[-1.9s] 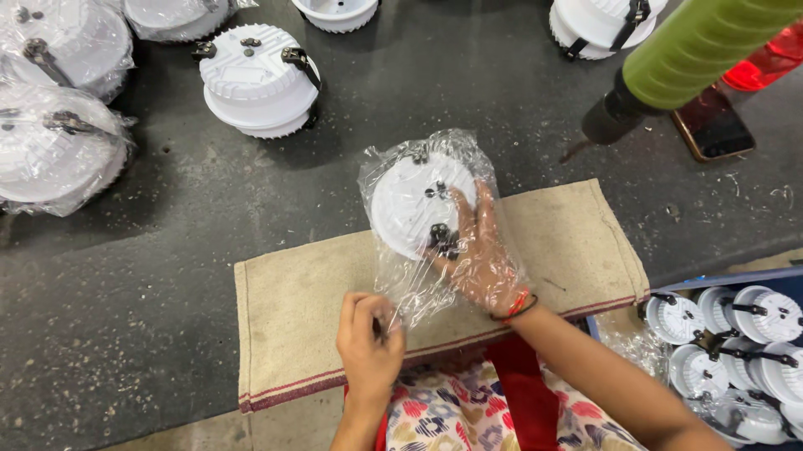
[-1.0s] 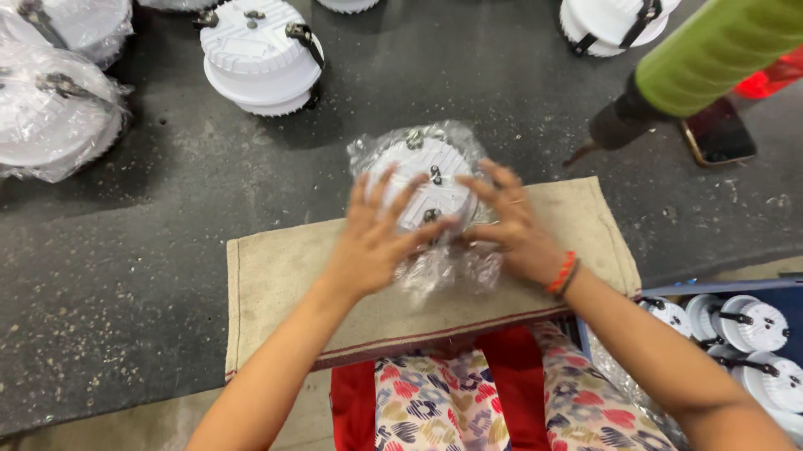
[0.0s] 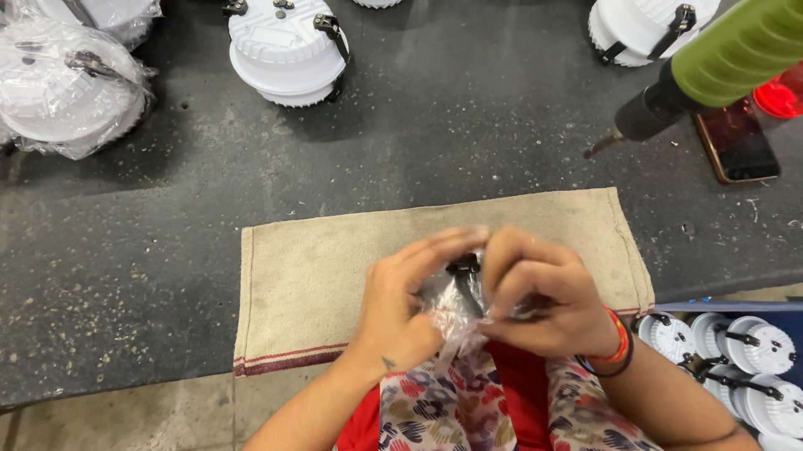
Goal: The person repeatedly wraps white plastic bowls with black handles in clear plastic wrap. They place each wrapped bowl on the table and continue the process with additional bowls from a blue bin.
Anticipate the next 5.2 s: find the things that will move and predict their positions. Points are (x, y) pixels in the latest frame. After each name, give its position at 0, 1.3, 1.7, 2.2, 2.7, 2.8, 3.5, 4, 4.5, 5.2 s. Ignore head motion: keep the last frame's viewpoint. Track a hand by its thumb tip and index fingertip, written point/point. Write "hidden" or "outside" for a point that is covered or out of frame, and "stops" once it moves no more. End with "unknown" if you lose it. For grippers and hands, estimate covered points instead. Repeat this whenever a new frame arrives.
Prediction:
white plastic bowl with black handles: (462, 288) (147, 123) (172, 92) (215, 71) (220, 64) (223, 63) (211, 59) stops
clear plastic bag: (457, 307) (146, 123) (170, 92) (215, 73) (220, 67) (223, 66) (212, 63) stops
white plastic bowl with black handles: (287, 40) (287, 40) (287, 40) (319, 29) (371, 28) (378, 34) (354, 38) stops
white plastic bowl with black handles: (292, 88) (292, 88) (292, 88) (314, 67) (333, 52) (341, 53) (344, 82) stops
left hand: (459, 303)/(477, 238) (164, 130)/(86, 137) (172, 131)/(149, 134) (234, 112)/(244, 115) (220, 109)/(220, 109) (226, 110)/(220, 114) (248, 99)/(270, 120) (432, 186)/(414, 202) (750, 335)/outside outside
right hand: (483, 326)/(503, 300) (461, 249)/(457, 238) (452, 226)/(446, 210) outside/(367, 26) (379, 12)/(379, 25) (384, 17)/(387, 36) (401, 71)/(405, 73) (717, 343)/(710, 346) (641, 390)/(631, 396) (585, 331)/(585, 336)

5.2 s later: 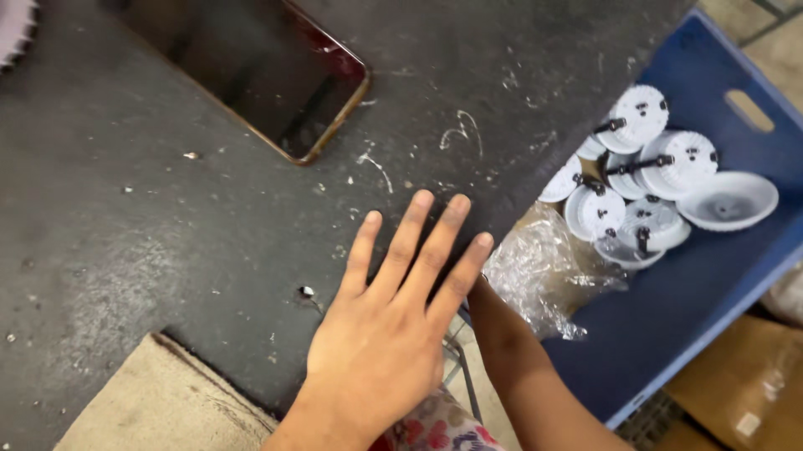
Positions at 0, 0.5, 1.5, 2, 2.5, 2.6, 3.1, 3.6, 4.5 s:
white plastic bowl with black handles: outside outside outside outside outside outside outside (124, 355) (202, 379)
clear plastic bag: hidden (506, 237) outside outside outside outside outside outside outside
left hand: (428, 320)/(482, 225) (444, 325)/(457, 232) outside outside outside outside outside outside outside
right hand: (439, 242)/(447, 240) (517, 269)/(521, 270) outside outside outside outside outside outside outside

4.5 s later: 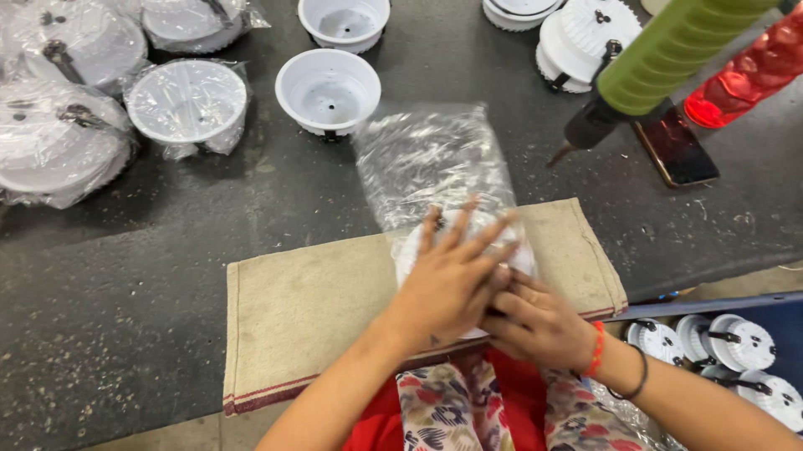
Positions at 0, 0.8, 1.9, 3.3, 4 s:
white plastic bowl with black handles: (462, 269) (408, 192) (469, 234) (410, 239) (191, 95)
clear plastic bag: (437, 188) (411, 210) (480, 222) (413, 242) (195, 97)
left hand: (494, 277)/(508, 245) (385, 308)/(384, 301) (485, 279)/(465, 189) (383, 271)/(394, 209) (247, 127)/(241, 79)
right hand: (493, 334)/(488, 315) (422, 242)/(418, 196) (474, 223)/(476, 197) (458, 280)/(455, 268) (479, 242)/(483, 237)

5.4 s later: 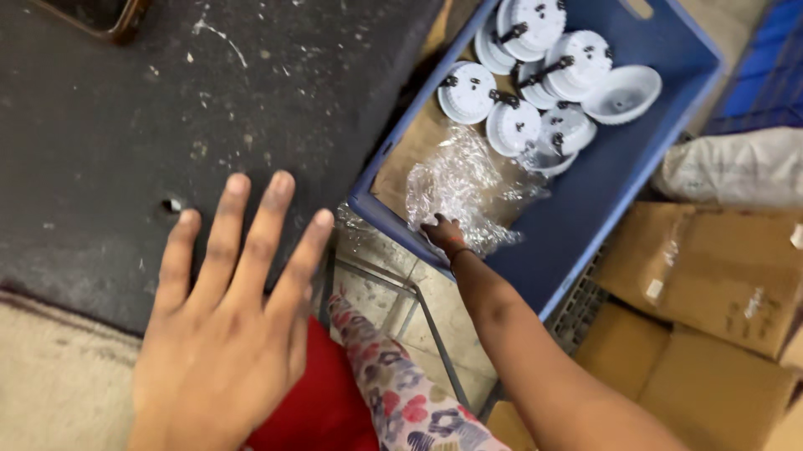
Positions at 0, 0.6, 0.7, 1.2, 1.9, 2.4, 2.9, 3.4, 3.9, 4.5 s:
clear plastic bag: hidden hidden hidden hidden hidden (462, 220) (420, 167) outside outside outside
left hand: (297, 295)/(319, 213) (284, 302)/(303, 224) (292, 290)/(312, 210) (302, 273)/(316, 194) (293, 286)/(312, 203) (259, 315)/(275, 225) (297, 279)/(292, 190) outside outside outside
right hand: (419, 221)/(435, 209) (416, 226)/(432, 226) (416, 225)/(431, 224) (419, 233)/(430, 226) (448, 235)/(465, 211) (474, 256)/(499, 233) (458, 198)/(469, 197) outside outside outside

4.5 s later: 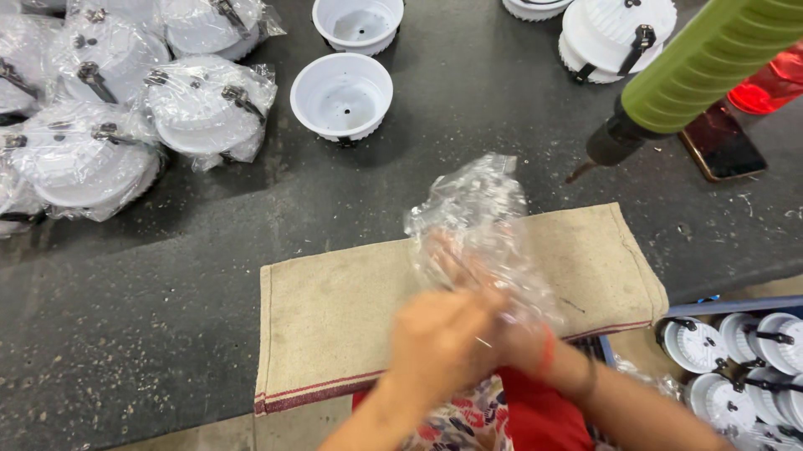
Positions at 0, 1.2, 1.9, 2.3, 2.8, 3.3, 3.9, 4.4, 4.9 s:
clear plastic bag: (479, 244) (402, 225) (399, 217) (435, 214) (446, 196) (480, 183) (465, 236) (394, 245) (462, 233)
white plastic bowl with black handles: (617, 31) (617, 31) (631, 16) (579, 71) (582, 161) (562, 298) (496, 279) (408, 266) (446, 223)
white plastic bowl with black handles: (595, 65) (595, 65) (606, 51) (556, 103) (557, 83) stops
left hand: (500, 325)/(500, 308) (431, 250)/(428, 210) (454, 260)/(462, 216) (491, 296)/(464, 259) (440, 237)/(433, 230) (486, 248)/(479, 244) (514, 308)/(507, 306) (480, 242)/(467, 232) (457, 314)/(448, 279)
right hand: (439, 310)/(440, 249) (602, 142)/(590, 138) outside/(656, 1) (619, 53)/(603, 51) (643, 147)/(627, 139) (631, 306)/(625, 264) (549, 267)/(533, 242) (430, 322)/(435, 270) (448, 276)/(465, 217)

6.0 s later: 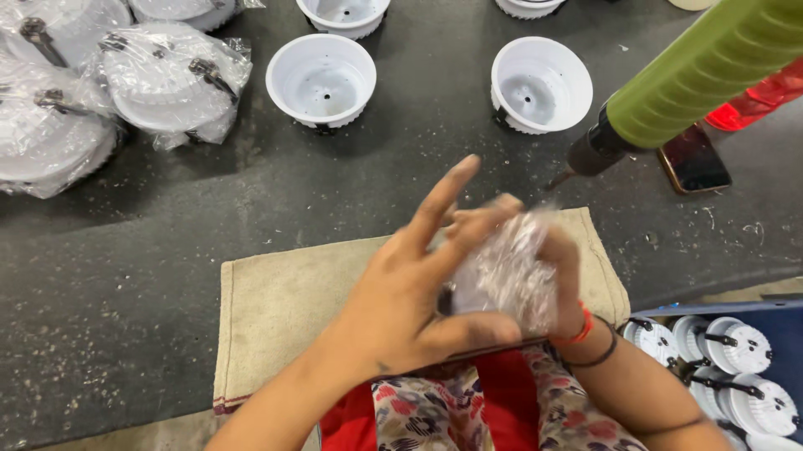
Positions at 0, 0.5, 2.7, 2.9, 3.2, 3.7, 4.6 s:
clear plastic bag: (508, 266) (520, 336) hidden hidden hidden hidden hidden
white plastic bowl with black handles: (496, 276) (477, 340) hidden hidden hidden hidden hidden
clear plastic bag: hidden hidden (599, 395) (599, 395) (599, 395) (621, 416) (701, 405)
left hand: (507, 331)/(493, 214) (492, 388)/(463, 290) unknown
right hand: (507, 273)/(474, 218) (537, 353)/(521, 306) (577, 337)/(585, 330) (650, 361)/(658, 352) (640, 395)/(631, 400) (579, 383)/(586, 385) (786, 423)/outside

